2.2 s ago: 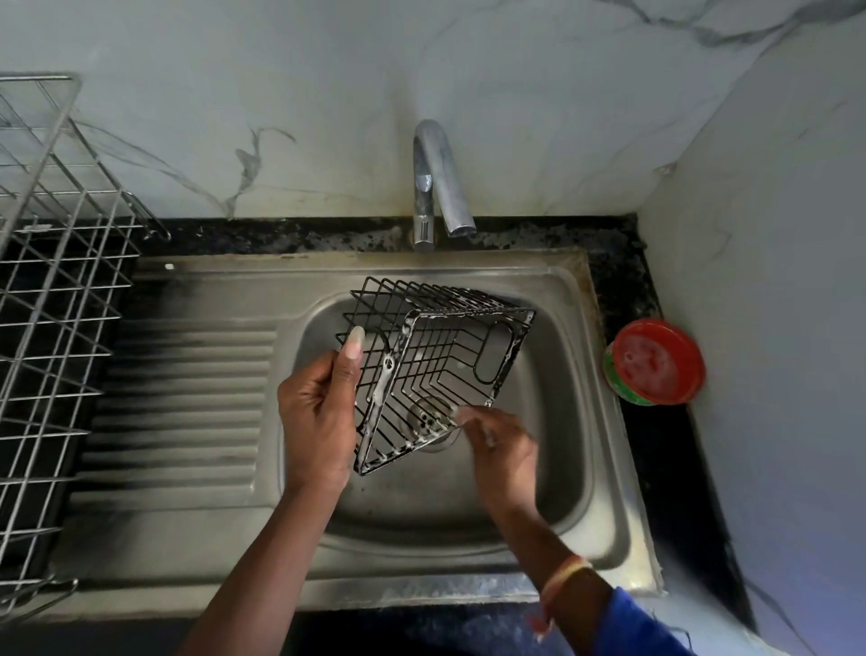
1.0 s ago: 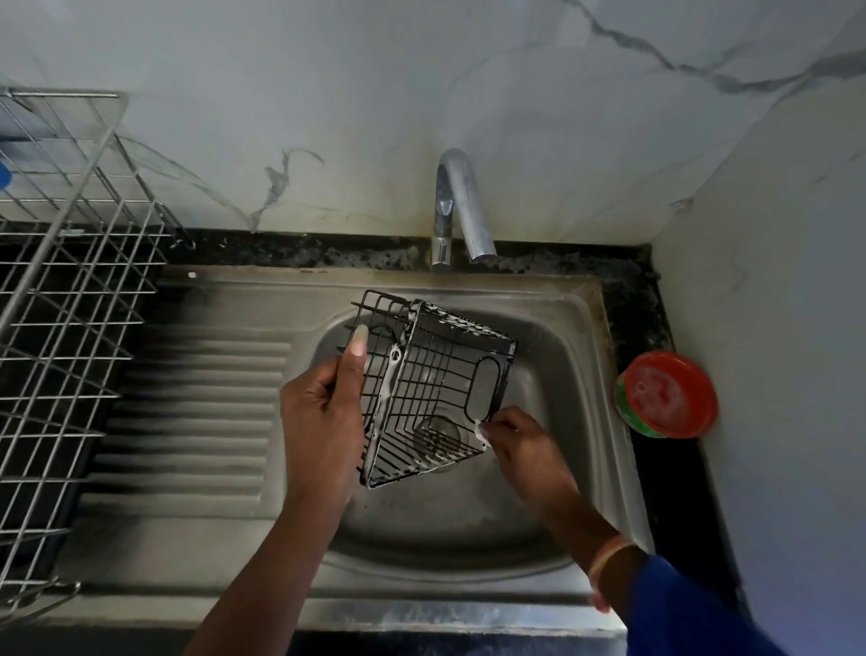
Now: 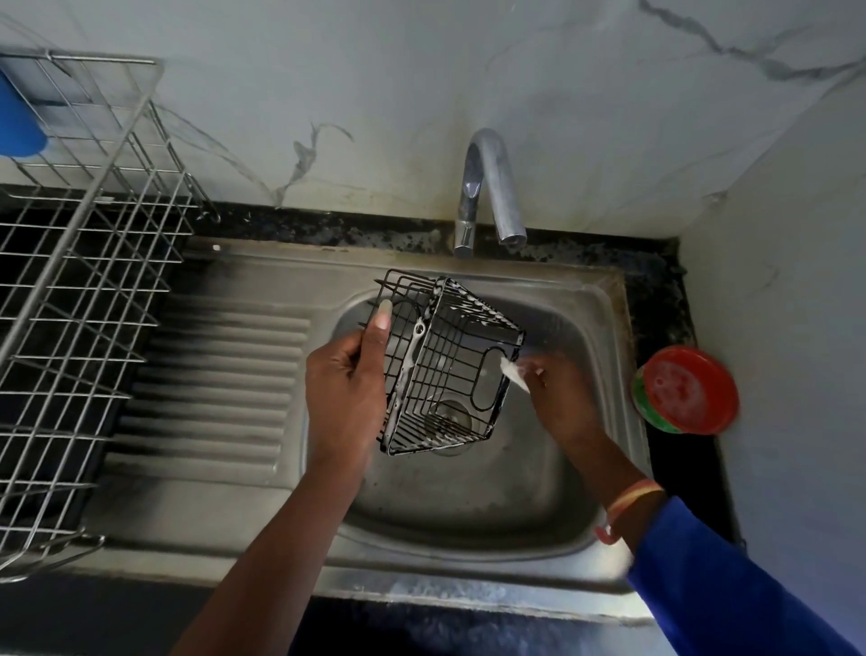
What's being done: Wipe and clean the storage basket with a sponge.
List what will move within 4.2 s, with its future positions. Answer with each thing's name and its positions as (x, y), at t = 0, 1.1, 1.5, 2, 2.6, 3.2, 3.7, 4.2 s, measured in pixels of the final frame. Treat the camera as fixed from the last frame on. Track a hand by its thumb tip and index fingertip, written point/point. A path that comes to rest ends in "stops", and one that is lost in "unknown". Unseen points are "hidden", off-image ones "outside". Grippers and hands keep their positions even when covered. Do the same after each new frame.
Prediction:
black wire storage basket: (442, 363) (445, 349) (440, 361) (435, 367) (455, 383) (446, 375) (448, 375) (471, 372)
small white sponge: (513, 372) (489, 390) (491, 391) (509, 360) (458, 333) (480, 353) (512, 308) (432, 299)
left hand: (385, 314)/(375, 380) (392, 311)/(393, 369) (382, 320)/(383, 379) (357, 323)/(370, 384) (373, 347)/(391, 374) (364, 342)/(384, 395) (359, 349)/(372, 399) (380, 345)/(404, 378)
right hand: (524, 368)/(515, 362) (493, 392)/(498, 387) (499, 390)/(497, 396) (519, 359)/(521, 353) (464, 323)/(460, 323) (486, 356)/(485, 356) (512, 304)/(516, 304) (443, 306)/(446, 287)

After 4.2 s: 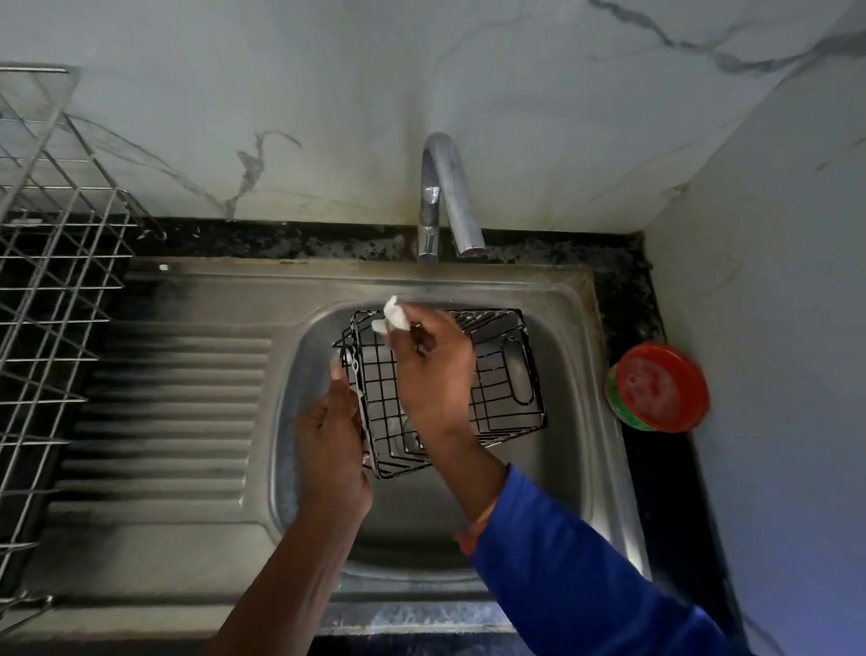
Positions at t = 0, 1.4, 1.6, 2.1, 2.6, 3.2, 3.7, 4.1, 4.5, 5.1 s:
black wire storage basket: (440, 390) (443, 402) (448, 408) (465, 422) (458, 400) (453, 405) (430, 396) (448, 395) (455, 400) (459, 395)
small white sponge: (395, 315) (421, 367) (409, 380) (402, 388) (395, 361) (389, 362) (417, 374) (411, 359) (409, 357) (388, 352)
left hand: (342, 369)/(369, 403) (363, 401)/(388, 429) (373, 405)/(367, 413) (393, 417)/(375, 404) (381, 400)/(376, 381) (370, 401)/(365, 375) (358, 381)/(339, 361) (373, 385)/(352, 364) (384, 385)/(361, 359) (383, 376)/(376, 357)
right hand: (408, 321)/(409, 301) (415, 368)/(426, 373) (399, 386)/(415, 392) (403, 391)/(412, 388) (394, 369)/(402, 364) (401, 369)/(402, 359) (425, 372)/(420, 370) (423, 370)/(417, 367) (417, 361)/(412, 355) (394, 360)/(382, 362)

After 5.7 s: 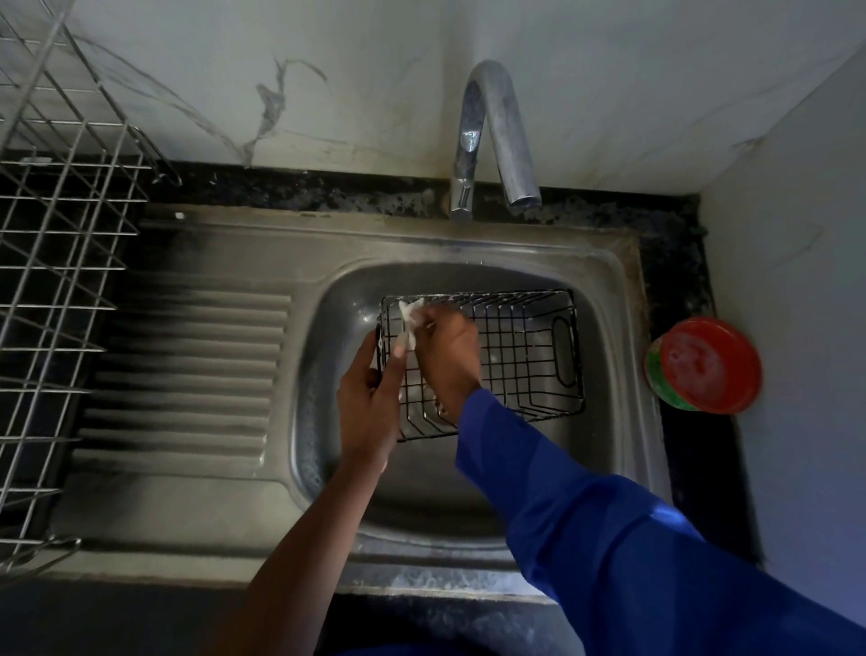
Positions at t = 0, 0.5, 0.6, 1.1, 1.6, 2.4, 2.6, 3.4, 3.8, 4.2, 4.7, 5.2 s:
black wire storage basket: (482, 360) (480, 349) (477, 351) (489, 351) (484, 355) (481, 341) (478, 336) (471, 339) (468, 344) (473, 342) (478, 345) (473, 337)
small white sponge: (411, 315) (393, 333) (394, 332) (391, 300) (387, 336) (395, 393) (390, 386) (388, 385) (388, 372) (387, 345) (391, 343) (486, 323)
left hand: (402, 341)/(391, 317) (384, 337)/(382, 323) (382, 342)/(380, 329) (384, 337)/(391, 338) (383, 346)/(391, 346) (373, 332)/(380, 323) (376, 328)/(385, 330) (370, 323)/(370, 336) (371, 328)/(371, 343) (369, 329)/(376, 336) (371, 333)/(379, 312) (377, 319)/(367, 329)
right hand: (420, 322)/(407, 320) (403, 350)/(397, 349) (402, 344)/(394, 342) (395, 327)/(388, 328) (399, 344)/(389, 343) (403, 384)/(401, 386) (394, 379)/(395, 382) (402, 385)/(391, 385) (398, 368)/(391, 367) (396, 336)/(394, 339) (392, 340)/(388, 343) (493, 327)/(493, 314)

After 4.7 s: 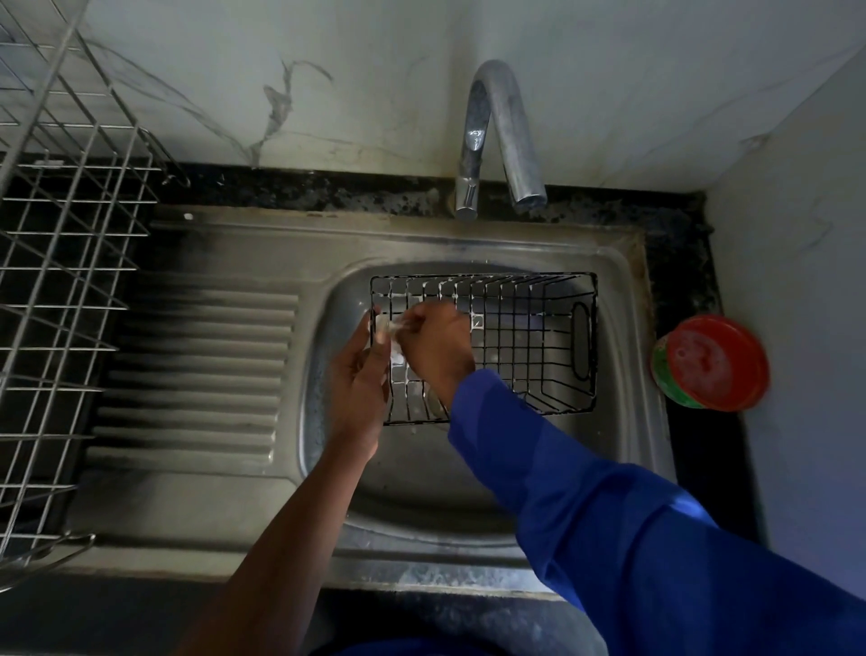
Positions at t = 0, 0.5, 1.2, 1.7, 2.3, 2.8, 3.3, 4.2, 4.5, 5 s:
small white sponge: (396, 344) (491, 323) (452, 321) (507, 306) (488, 310) (481, 300) (463, 294) (426, 388) (455, 362) (463, 379)
left hand: (377, 333)/(384, 312) (383, 319)/(373, 330) (400, 316)/(391, 304) (399, 320)/(389, 302) (408, 317)/(395, 299) (417, 313)/(402, 279) (423, 320)/(404, 287) (406, 316)/(392, 290) (403, 314)/(394, 293) (406, 321)/(391, 310)
right hand: (397, 341)/(394, 343) (497, 327)/(497, 314) (455, 320)/(449, 324) (518, 311)/(514, 313) (486, 313)/(484, 299) (498, 307)/(479, 295) (459, 313)/(449, 307) (449, 373)/(437, 374) (472, 365)/(459, 362) (485, 365)/(480, 358)

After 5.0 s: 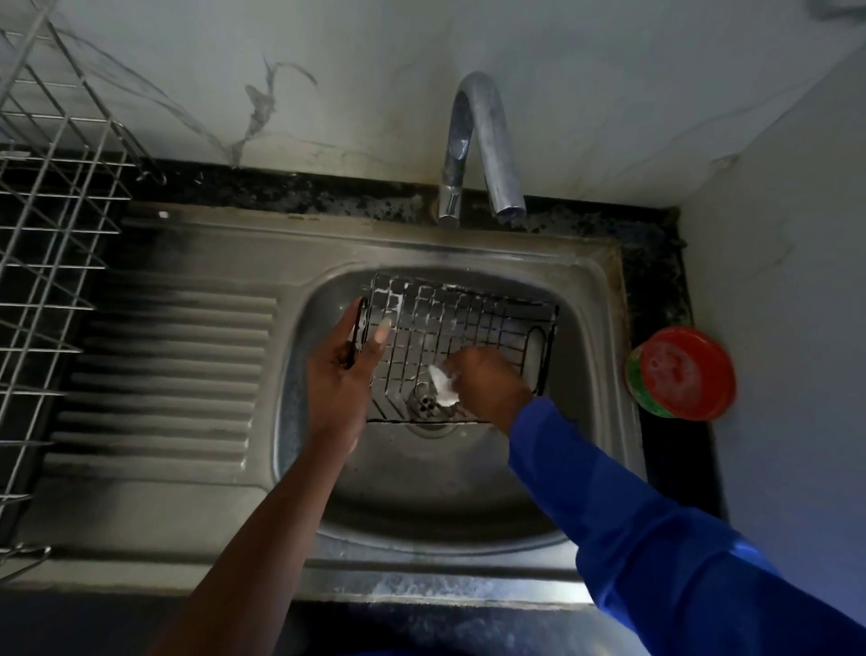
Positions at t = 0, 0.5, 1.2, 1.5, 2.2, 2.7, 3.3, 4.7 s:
small white sponge: (442, 385) (458, 389) (469, 316) (475, 328) (500, 310) (497, 357) (518, 309) (491, 383)
left hand: (385, 327)/(370, 315) (382, 327)/(362, 345) (384, 321)/(371, 297) (380, 323)/(368, 336) (386, 324)/(374, 304) (387, 333)/(383, 326) (403, 316)/(379, 283) (400, 325)/(379, 290)
right hand: (465, 372)/(460, 365) (481, 375)/(477, 381) (466, 347)/(458, 340) (482, 350)/(472, 350) (495, 325)/(500, 314) (508, 358)/(502, 360) (523, 328)/(517, 317) (500, 378)/(498, 374)

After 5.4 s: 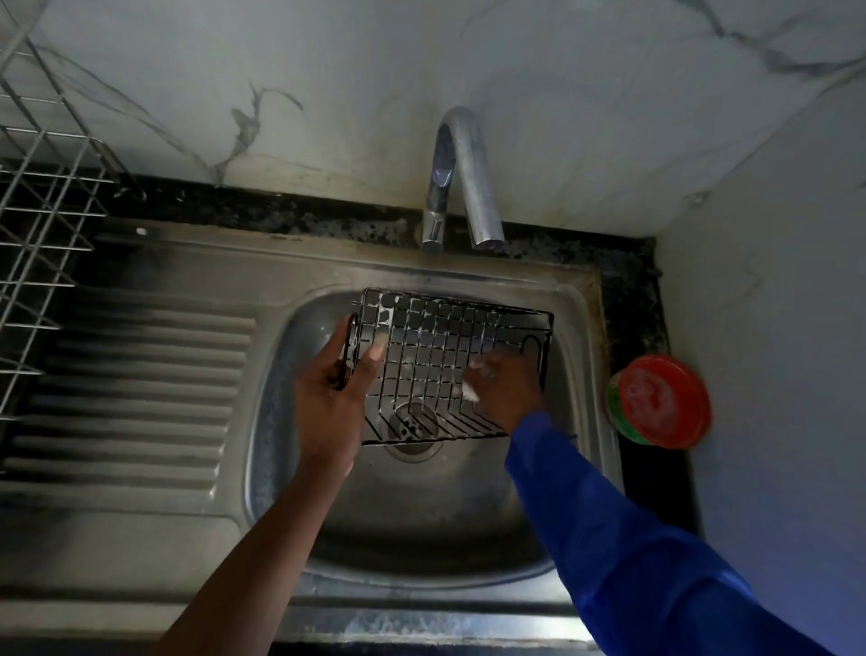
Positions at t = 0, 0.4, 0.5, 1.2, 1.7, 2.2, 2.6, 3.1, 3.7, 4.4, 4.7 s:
black wire storage basket: (447, 367) (449, 374) (447, 375) (449, 377) (443, 369) (422, 369) (408, 368) (421, 371) (434, 375) (413, 357) (422, 355)
small white sponge: (472, 387) (447, 399) (459, 396) (502, 334) (469, 357) (475, 352) (480, 358) (498, 359) (501, 367) (484, 389) (463, 419)
left hand: (378, 343)/(358, 310) (385, 349)/(365, 315) (382, 350)/(361, 313) (384, 352)/(360, 315) (385, 345)/(356, 309) (399, 336)/(362, 303) (392, 328)/(355, 294) (393, 329)/(365, 292) (406, 330)/(380, 289) (386, 319)/(355, 277) (387, 317)/(366, 281)
right hand: (468, 386)/(469, 382) (454, 402)/(452, 410) (466, 392)/(458, 394) (472, 344)/(471, 340) (470, 374)/(470, 374) (491, 377)/(479, 364) (493, 378)/(486, 369) (511, 379)/(491, 363) (524, 387)/(506, 380) (517, 407)/(474, 388) (484, 430)/(458, 416)

